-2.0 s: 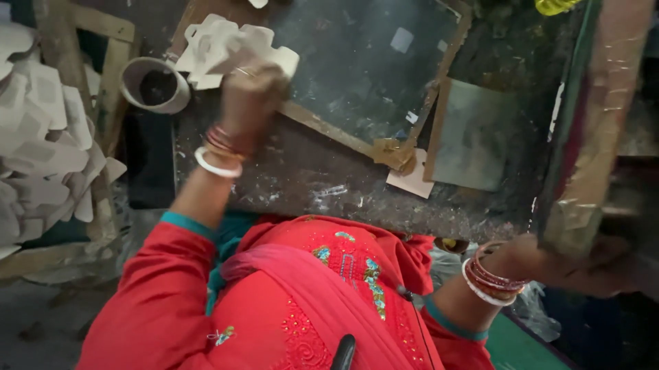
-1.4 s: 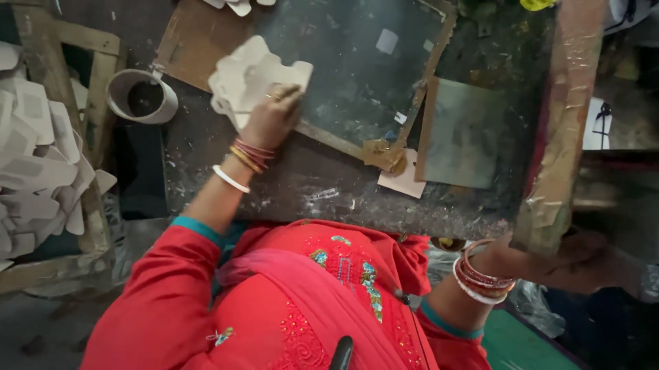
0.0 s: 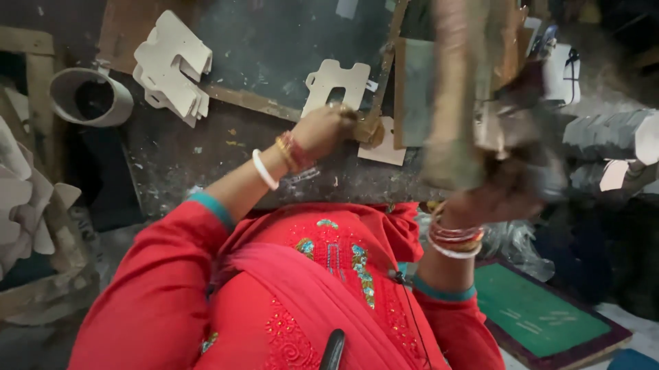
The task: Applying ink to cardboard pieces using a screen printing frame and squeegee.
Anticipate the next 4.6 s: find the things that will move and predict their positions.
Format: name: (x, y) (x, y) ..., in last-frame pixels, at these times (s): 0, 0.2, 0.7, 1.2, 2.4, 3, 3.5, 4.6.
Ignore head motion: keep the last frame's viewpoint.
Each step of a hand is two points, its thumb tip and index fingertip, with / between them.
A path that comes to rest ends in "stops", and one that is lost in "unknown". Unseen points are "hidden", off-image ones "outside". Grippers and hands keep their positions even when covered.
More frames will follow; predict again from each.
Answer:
wooden screen printing frame: (479, 82) (422, 74) (401, 82) (402, 81) (528, 75) (540, 55) (519, 42) (527, 86)
white squeegee: (530, 128) (375, 137) (334, 46) (331, 144) (582, 166) (583, 157) (573, 144) (601, 138)
notched cardboard piece: (337, 85) (370, 64) hidden hidden (328, 87) hidden hidden hidden
notched cardboard piece: (173, 57) (173, 57) (173, 57) (173, 57) (173, 57) (159, 57) (169, 62) (331, 70)
left hand: (345, 130)/(361, 128) (304, 137)/(317, 137) (292, 181)/(264, 161) (295, 177)/(266, 159) (313, 70)/(306, 56) (203, 69)/(181, 42) (199, 79)/(201, 76) (341, 99)/(349, 97)
right hand: (517, 162)/(531, 146) (380, 154)/(385, 136) (340, 59)/(333, 41) (338, 163)/(323, 145) (520, 182)/(569, 201) (531, 207)/(578, 213) (542, 177)/(575, 173) (537, 154)/(586, 178)

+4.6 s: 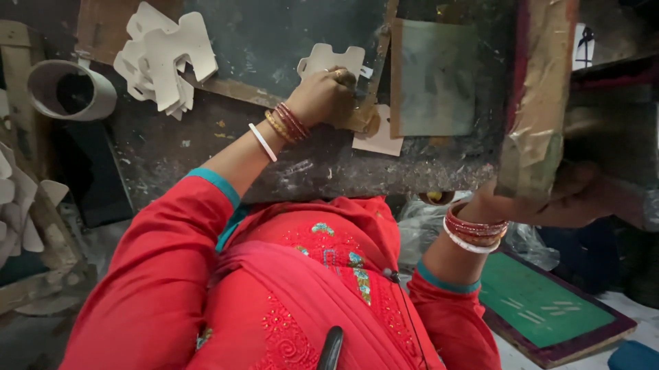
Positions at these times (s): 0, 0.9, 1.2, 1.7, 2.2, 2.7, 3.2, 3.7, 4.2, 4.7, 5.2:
wooden screen printing frame: (540, 87) (397, 72) (396, 71) (394, 73) (392, 77) (399, 81) (394, 87) (416, 78) (515, 76) (525, 32) (513, 40)
white squeegee: (618, 144) (345, 58) (346, 97) (327, 49) (320, 147) (323, 73) (317, 147) (420, 152) (582, 174) (578, 154) (570, 166)
notched cardboard piece: (333, 68) (330, 89) (330, 89) (330, 89) (330, 89) (330, 89) (330, 89) (330, 89) (325, 82) (329, 71) hidden
notched cardboard piece: (178, 53) (178, 53) (178, 53) (178, 53) (178, 53) (178, 53) (178, 53) (178, 53) (178, 53) (178, 53) (158, 63)
left hand: (343, 98)/(352, 95) (295, 175)/(272, 159) (294, 173)/(274, 157) (297, 170)/(272, 159) (293, 168)/(271, 155) (292, 185)/(263, 167) (290, 183)/(263, 165) (316, 225)/(325, 187) (305, 57)/(301, 48) (304, 44)/(302, 33) (181, 72)/(185, 68)
right hand: (548, 159)/(600, 186) (364, 74)/(353, 54) (367, 109)/(356, 94) (345, 57)/(335, 41) (337, 160)/(320, 144) (333, 91)/(321, 70) (326, 165)/(310, 143) (399, 166)/(423, 158) (508, 170)/(544, 181) (514, 181)/(565, 169) (494, 168)/(540, 184)

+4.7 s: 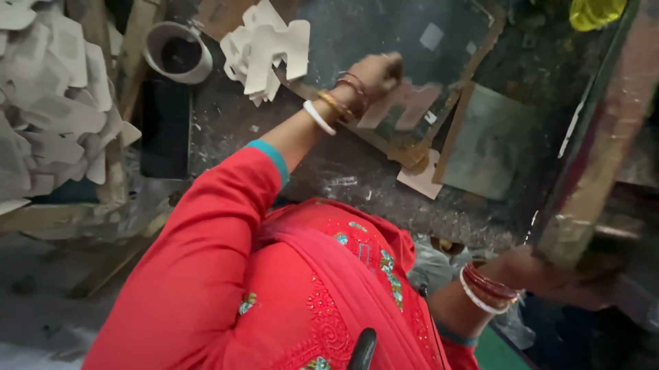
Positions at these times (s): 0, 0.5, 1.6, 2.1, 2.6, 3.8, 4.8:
wooden screen printing frame: (608, 128) (594, 131) (581, 163) (475, 118) (468, 131) (562, 122) (559, 163)
white squeegee: (628, 247) (618, 256) (628, 249) (401, 153) (407, 104) (604, 227) (607, 255)
notched cardboard piece: (276, 48) (271, 46) (405, 105) (424, 103) hidden (393, 103) hidden
notched cardboard piece: hidden hidden (277, 52) (277, 52) (277, 52) (277, 52) (402, 96)
left hand: (394, 73)/(395, 63) (285, 60)/(287, 59) (400, 138)/(413, 137) (351, 168)/(329, 158) (334, 184)/(314, 158) (391, 70)/(384, 59) (406, 128)/(417, 119)
right hand: (560, 254)/(611, 257) (541, 237)/(585, 263) (597, 238)/(620, 232) (415, 171)/(411, 151) (405, 124)/(398, 103) (551, 232)/(575, 241) (569, 259)/(580, 262)

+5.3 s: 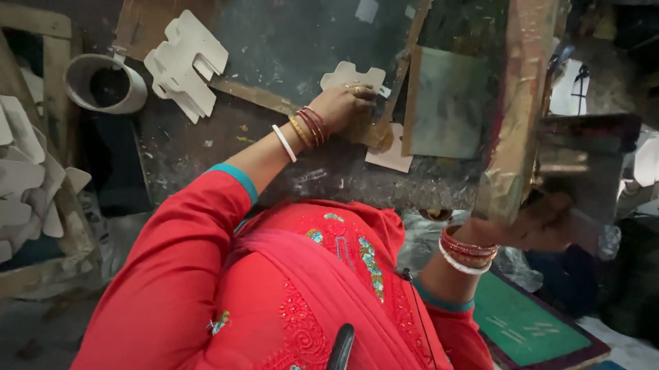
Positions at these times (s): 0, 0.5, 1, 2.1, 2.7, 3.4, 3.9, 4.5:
wooden screen printing frame: (520, 103) (439, 86) (412, 97) (408, 92) (408, 100) (490, 81) (506, 91) (510, 113)
white squeegee: (582, 180) (428, 152) (341, 66) (342, 71) (353, 155) (538, 176) (556, 189) (570, 183)
notched cardboard piece: (352, 84) (337, 88) hidden hidden hidden (320, 30) hidden hidden
notched cardboard piece: (189, 57) (189, 57) (189, 57) (189, 57) (189, 57) (189, 57) (177, 51) (344, 74)
left hand: (357, 111)/(371, 108) (331, 159)/(340, 153) (300, 180)/(276, 160) (302, 171)/(279, 157) (309, 189)/(307, 168) (299, 29)/(288, 24) (207, 52)/(203, 50) (356, 114)/(364, 103)
right hand: (538, 185)/(565, 187) (430, 159)/(430, 141) (347, 84)/(339, 64) (352, 84)/(343, 66) (359, 175)/(353, 157) (528, 186)/(538, 168) (508, 201)/(542, 205) (518, 187)/(559, 192)

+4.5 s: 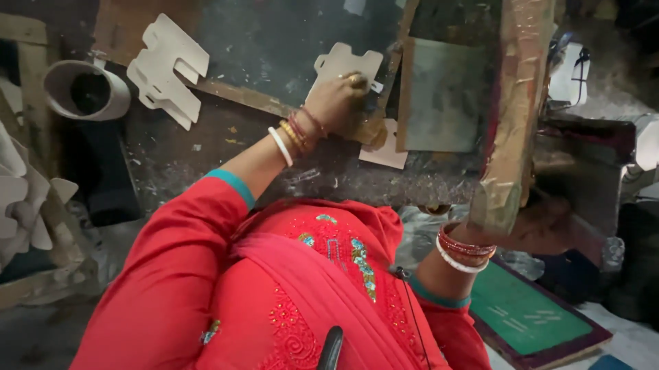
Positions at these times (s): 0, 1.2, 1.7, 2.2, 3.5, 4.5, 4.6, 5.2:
wooden screen printing frame: (518, 108) (412, 93) (417, 96) (417, 89) (518, 87) (510, 109) (503, 100) (411, 87)
white squeegee: (582, 180) (345, 62) (341, 123) (349, 152) (569, 189) (571, 170) (565, 162) (341, 111)
notched cardboard piece: (345, 72) hidden hidden (351, 96) hidden hidden hidden hidden
notched cardboard piece: (170, 64) (170, 64) (170, 64) (170, 64) (161, 65) (347, 87) (347, 82) (344, 89)
left hand: (358, 113)/(366, 101) (303, 179)/(275, 160) (302, 189)/(274, 166) (303, 180)/(282, 163) (215, 76)/(211, 68) (358, 119)/(368, 114) (357, 114)/(366, 111) (302, 177)/(274, 157)
right hand: (527, 185)/(571, 190) (355, 76)/(348, 63) (344, 144)/(331, 124) (350, 174)/(342, 155) (543, 196)/(563, 193) (566, 195)/(579, 169) (559, 186)/(572, 159) (359, 123)/(350, 103)

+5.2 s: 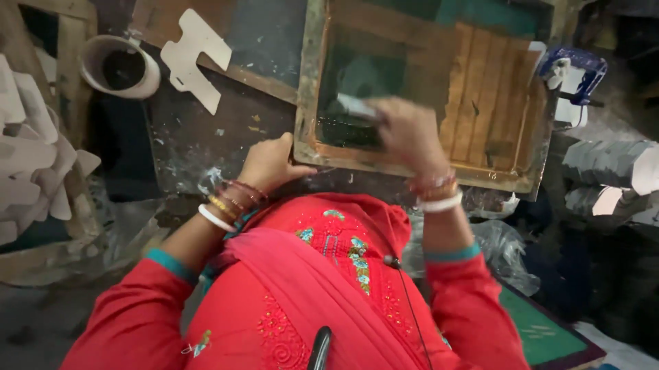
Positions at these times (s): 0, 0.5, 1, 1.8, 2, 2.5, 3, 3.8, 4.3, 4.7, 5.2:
wooden screen printing frame: (427, 87) (430, 96) (431, 88) (532, 65) (556, 60) (540, 86) (530, 101) (429, 79) (428, 85) (425, 89) (419, 87)
white squeegee: (359, 107) (359, 102) (370, 150) (588, 168) (599, 183) (593, 173) (595, 180) (365, 95) (358, 80) (358, 131) (406, 124)
notched cardboard piece: (193, 58) (193, 58) (193, 58) (193, 58) (194, 59) (348, 64) (354, 73) (371, 75) hidden hidden hidden
left hand: (314, 172)/(286, 151) (311, 180)/(284, 158) (321, 178)/(306, 160) outside (246, 63)/(233, 45) (359, 88)/(374, 83) (367, 102)/(376, 95) (324, 166)/(302, 147) stops
right hand: (376, 120)/(369, 100) (362, 124)/(350, 102) (372, 167)/(371, 151) (543, 195)/(572, 185) (563, 213)/(576, 199) (534, 174)/(570, 194) (546, 192)/(571, 199) (381, 110)/(372, 92) (374, 92)/(361, 74) (372, 141)/(357, 132) (418, 135)/(399, 133)

